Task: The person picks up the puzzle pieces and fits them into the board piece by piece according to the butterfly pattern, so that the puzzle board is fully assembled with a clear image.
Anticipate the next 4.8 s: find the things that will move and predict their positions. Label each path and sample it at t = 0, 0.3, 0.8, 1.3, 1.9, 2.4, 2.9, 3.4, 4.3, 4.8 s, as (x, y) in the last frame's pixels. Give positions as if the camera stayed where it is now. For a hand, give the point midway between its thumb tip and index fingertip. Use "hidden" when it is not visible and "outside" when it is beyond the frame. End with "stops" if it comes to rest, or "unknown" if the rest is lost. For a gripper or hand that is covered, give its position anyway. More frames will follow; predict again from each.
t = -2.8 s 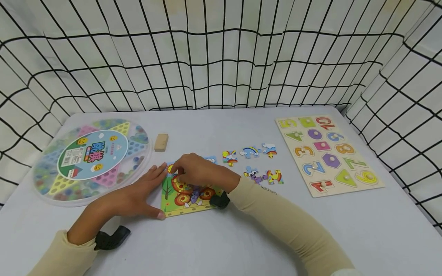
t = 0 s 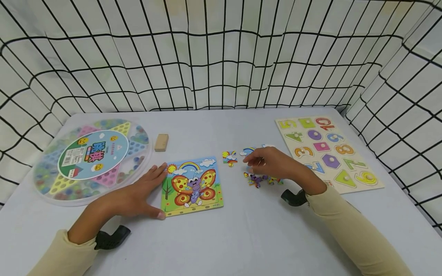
purple butterfly body puzzle piece: (256, 179) (256, 179) (253, 178) (253, 177) (253, 177) (251, 177) (240, 172) (231, 171) (208, 176) (197, 178)
right hand: (239, 166) (243, 169) (243, 172) (243, 171) (242, 169) (239, 168) (233, 163) (220, 163) (198, 167) (187, 170)

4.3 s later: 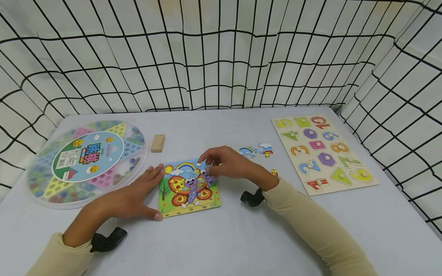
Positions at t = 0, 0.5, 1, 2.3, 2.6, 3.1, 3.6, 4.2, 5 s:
purple butterfly body puzzle piece: (204, 176) (194, 179) (190, 182) stops
right hand: (195, 167) (184, 170) (178, 171) (178, 180) (177, 178) (193, 168) (210, 165) (235, 169) (258, 172)

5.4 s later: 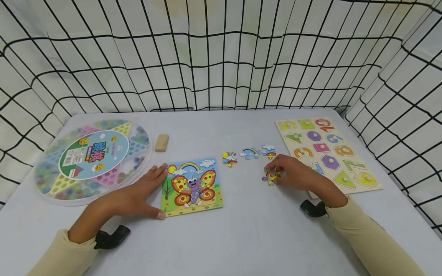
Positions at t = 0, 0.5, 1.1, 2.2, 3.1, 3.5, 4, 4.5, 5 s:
yellow butterfly wing puzzle piece: (272, 177) (272, 177) (264, 174) (240, 177) (215, 178) (208, 179) stops
right hand: (261, 175) (262, 176) (254, 169) (228, 170) (205, 171) (196, 171) (194, 172) (193, 175) (193, 176)

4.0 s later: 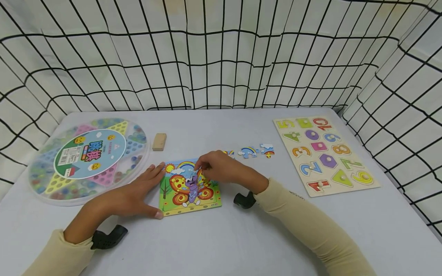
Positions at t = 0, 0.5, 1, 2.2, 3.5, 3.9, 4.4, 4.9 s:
right hand: (193, 172) (191, 175) (191, 175) (192, 177) (210, 154) (215, 154) stops

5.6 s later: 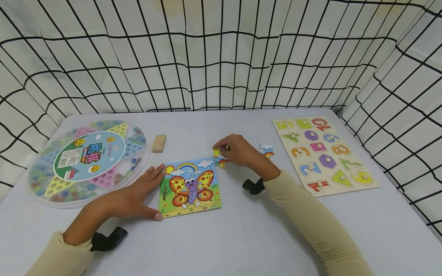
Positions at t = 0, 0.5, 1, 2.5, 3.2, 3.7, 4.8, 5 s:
sun puzzle piece: (220, 157) (203, 158) (187, 163) (170, 172) stops
right hand: (209, 151) (193, 152) (177, 157) (163, 170) (172, 157) (196, 149) (238, 150) (238, 150)

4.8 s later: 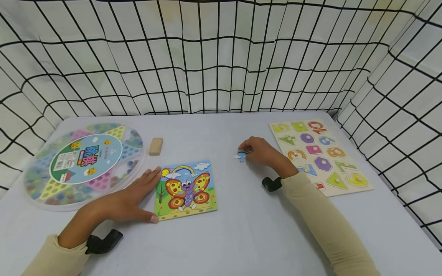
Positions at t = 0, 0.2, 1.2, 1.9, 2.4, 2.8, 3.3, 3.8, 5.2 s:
blue rainbow puzzle piece: (242, 155) (242, 155) (237, 155) (217, 154) (202, 159) (195, 161) (185, 168) (184, 171) (182, 172)
right hand: (235, 153) (234, 153) (229, 148) (211, 147) (196, 151) (187, 154) (179, 161) (176, 165) (176, 170)

